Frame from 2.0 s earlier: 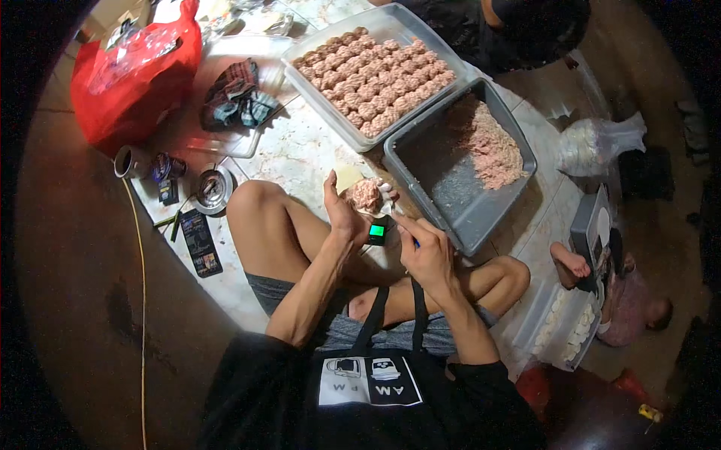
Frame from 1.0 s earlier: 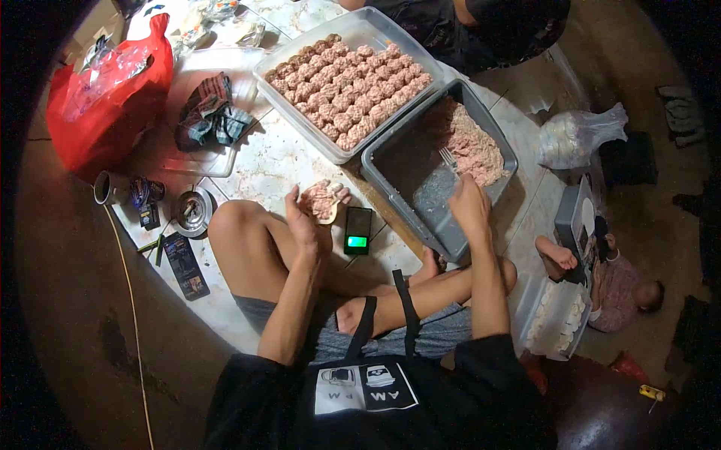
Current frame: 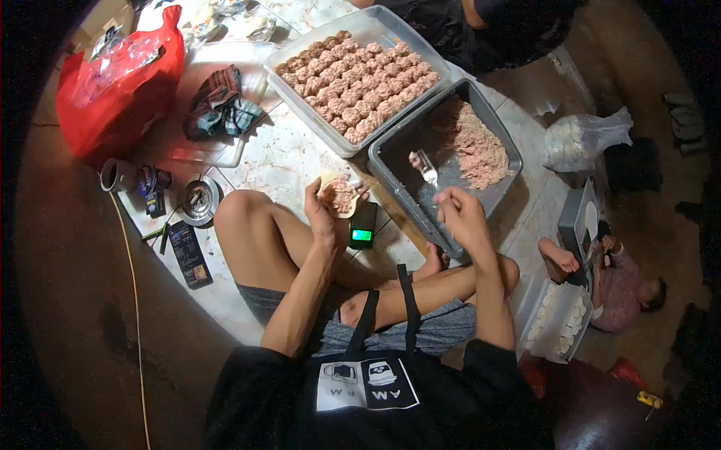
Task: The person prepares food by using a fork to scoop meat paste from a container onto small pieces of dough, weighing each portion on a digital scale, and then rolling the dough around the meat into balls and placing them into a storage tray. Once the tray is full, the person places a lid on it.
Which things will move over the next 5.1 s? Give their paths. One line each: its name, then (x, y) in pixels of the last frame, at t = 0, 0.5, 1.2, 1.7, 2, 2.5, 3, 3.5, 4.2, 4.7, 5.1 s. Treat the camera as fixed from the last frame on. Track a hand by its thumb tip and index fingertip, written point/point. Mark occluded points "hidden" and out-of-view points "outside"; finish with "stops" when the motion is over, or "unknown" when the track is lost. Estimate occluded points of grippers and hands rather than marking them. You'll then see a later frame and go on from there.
blue-handled metal fork: (431, 178) (377, 217) (437, 167) (406, 220) (398, 231) (415, 224) (399, 228) (402, 218) (467, 178) (462, 166) (442, 195)
meat dumpling in round wrapper: (340, 197) (359, 198) (380, 212) (372, 212) (362, 193) (382, 210) (382, 211) (378, 207) (360, 195) (379, 203) (376, 211)
left hand: (317, 180)/(347, 176) (324, 174)/(373, 182) (396, 228)/(391, 202) (395, 215)/(381, 206) (404, 216)/(380, 182) (401, 230)/(389, 209) (407, 224)/(391, 212) (391, 221)/(381, 210) (388, 199)/(371, 197) (400, 210)/(384, 213) (400, 221)/(386, 216)
right hand: (441, 200)/(439, 204) (394, 232)/(399, 234) (432, 178)/(437, 176) (419, 230)/(415, 228) (418, 251)/(413, 243) (429, 235)/(426, 233) (411, 249)/(410, 246) (418, 237)/(416, 236) (473, 196)/(472, 190) (459, 177)/(460, 171) (450, 205)/(452, 205)

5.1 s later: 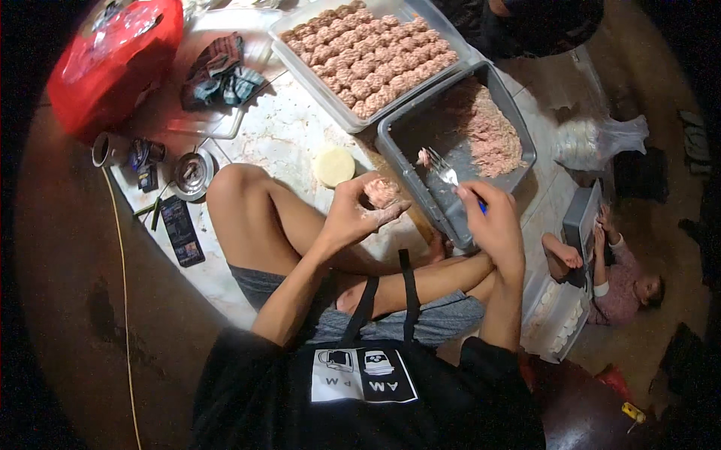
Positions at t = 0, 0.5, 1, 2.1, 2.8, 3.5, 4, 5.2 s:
blue-handled metal fork: (453, 180) (428, 217) (421, 226) (417, 218) (493, 165) (464, 151) (474, 143) (446, 149)
meat dumpling in round wrapper: (381, 192) (385, 205) (385, 205) (381, 198) (385, 220) (357, 196) hidden (375, 197)
left hand: (405, 205)/(390, 198) (402, 215)/(392, 204) (395, 220)/(392, 204) (412, 198)/(397, 174) (417, 225)/(396, 218) (383, 199)/(367, 182) (363, 211)/(379, 176) (341, 170)/(338, 164)
right hand: (461, 192)/(462, 192) (445, 229)/(448, 230) (434, 235)/(437, 243) (432, 237)/(429, 241) (495, 180)/(498, 168) (463, 161)/(462, 166) (478, 152)/(477, 149) (452, 156)/(448, 152)

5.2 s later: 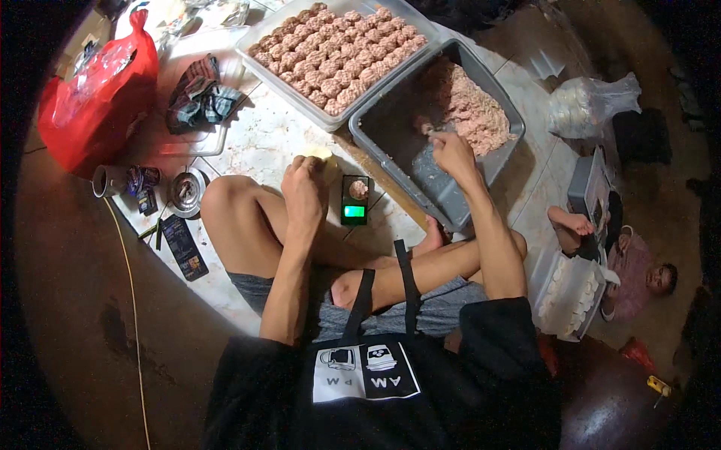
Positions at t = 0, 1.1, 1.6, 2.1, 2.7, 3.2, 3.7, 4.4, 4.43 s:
blue-handled metal fork: (431, 135) (390, 211) (426, 186) (384, 184) (464, 125) (435, 184) (353, 192) (390, 189) (408, 171)
meat dumpling in round wrapper: hidden (349, 158) (387, 160) (350, 179) (330, 180) (341, 182) (324, 181) (334, 188) (337, 186)
round dough wrapper: hidden (330, 170) (305, 166) (280, 163) stops
left hand: (325, 170)/(322, 165) (316, 157)/(327, 151) (346, 164)/(300, 126) (374, 182)/(370, 175) (311, 159)/(329, 159) (315, 151)/(351, 154) (285, 159)/(338, 153) (299, 154)/(355, 157) (307, 153)/(360, 155)
right hand: (437, 141)/(434, 138) (377, 192)/(369, 180) (432, 189)/(429, 178) (404, 205)/(396, 194) (460, 140)/(465, 134) (420, 164)/(422, 168) (363, 201)/(369, 208) (398, 197)/(403, 198) (396, 189)/(402, 191)

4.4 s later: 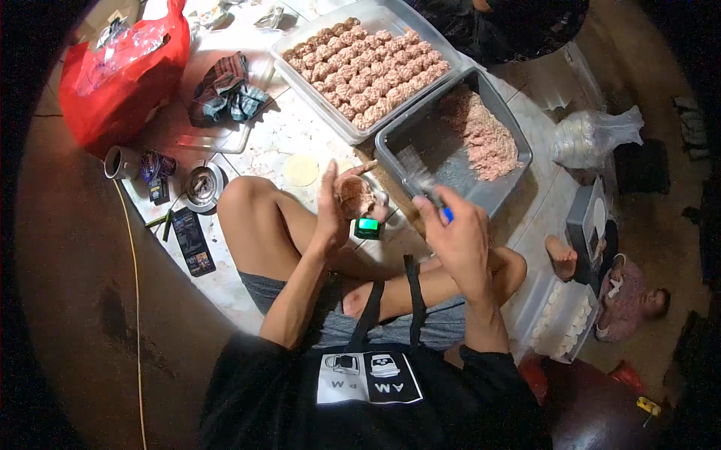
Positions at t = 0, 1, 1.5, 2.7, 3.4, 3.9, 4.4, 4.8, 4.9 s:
blue-handled metal fork: (427, 188) (402, 218) (411, 224) (405, 225) (414, 228) (446, 211) (430, 184) stops
meat dumpling in round wrapper: hidden hidden hidden hidden hidden hidden (371, 205) (410, 136) (426, 80)
meat dumpling in round wrapper: (356, 197) (376, 199) (376, 208) (384, 209) (396, 210) (355, 191) (325, 175) (321, 182) (332, 175)
left hand: (331, 162)/(379, 170) (405, 214)/(386, 194) (404, 219)/(390, 192) (395, 221)/(389, 210) (407, 218)/(398, 206) (386, 184)/(369, 191) (357, 169)/(339, 192) (357, 178)/(342, 194) (353, 174)/(338, 187)
right hand: (415, 204)/(419, 207) (421, 234)/(414, 226) (419, 236)/(415, 234) (418, 237)/(421, 237) (436, 230)/(439, 236) (446, 212)/(444, 213) (376, 219)/(374, 193) (394, 143)/(390, 133) (409, 91)/(404, 76)

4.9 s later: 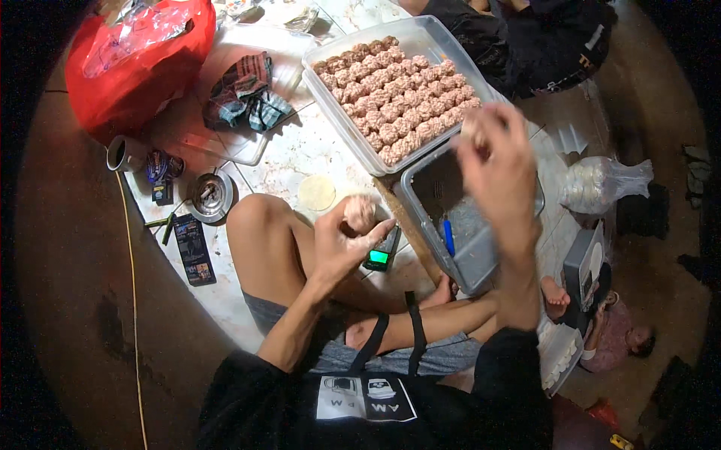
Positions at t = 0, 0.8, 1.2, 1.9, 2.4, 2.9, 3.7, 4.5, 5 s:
blue-handled metal fork: (446, 225) (446, 225) (446, 225) (446, 225) (446, 225) (526, 210) (501, 212) (464, 263) (432, 256)
meat dumpling in round wrapper: (474, 133) (416, 51) stops
meat dumpling in round wrapper: (359, 213) (372, 236) (404, 219) (416, 44) stops
round dough wrapper: (317, 191) (317, 191) (317, 191) (317, 190) (319, 190) (404, 240) (418, 243) (397, 228) (401, 233)
left hand: (380, 215)/(362, 224) (406, 238)/(385, 235) (395, 242)/(368, 181) (329, 201)/(329, 185) (318, 192)/(315, 185) (409, 221)/(418, 217) (420, 222)/(432, 220) (403, 219)/(411, 206) (376, 199)/(411, 215)
right hand: (454, 139)/(451, 122) (424, 33)/(428, 20) (414, 230)/(412, 200) (424, 19)/(426, 32) (459, 172)/(473, 176) (506, 216)/(504, 213) (501, 217)/(501, 216) (470, 268)/(466, 262) (441, 275)/(439, 260)

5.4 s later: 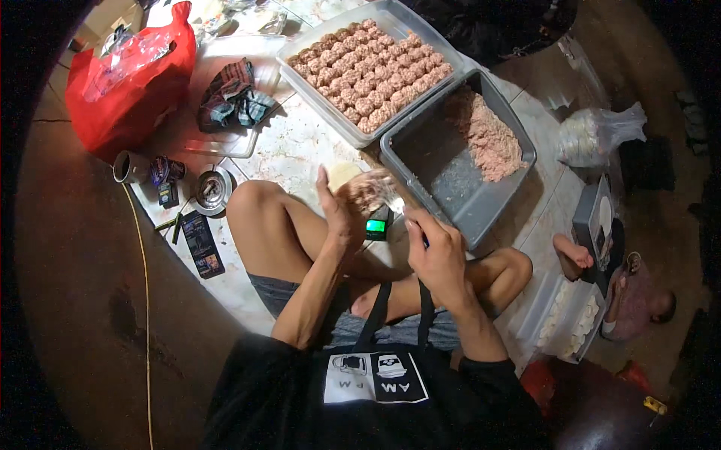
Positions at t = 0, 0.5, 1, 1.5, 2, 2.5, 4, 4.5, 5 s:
blue-handled metal fork: (399, 207) (441, 186) (413, 222) (415, 206) (413, 217) (442, 218) (514, 175) (522, 164) (422, 228)
round dough wrapper: (366, 192) (406, 232) (390, 204) (371, 185) (371, 192) (390, 204) (400, 215) (373, 206) (399, 220)
left hand: (320, 166)/(382, 171) (365, 187)/(400, 187) (399, 213)/(399, 198) (410, 207)/(391, 190) (406, 209)/(392, 195) (412, 214)/(395, 205) (408, 221)/(398, 211) (399, 216)/(386, 205) (405, 227)/(399, 214)
right hand: (410, 224)/(405, 212) (422, 206)/(425, 215) (417, 228)/(413, 217) (438, 236)/(430, 222) (430, 230)/(427, 224) (444, 232)/(441, 230) (511, 173)/(513, 167) (525, 170)/(527, 169) (441, 237)/(443, 233)

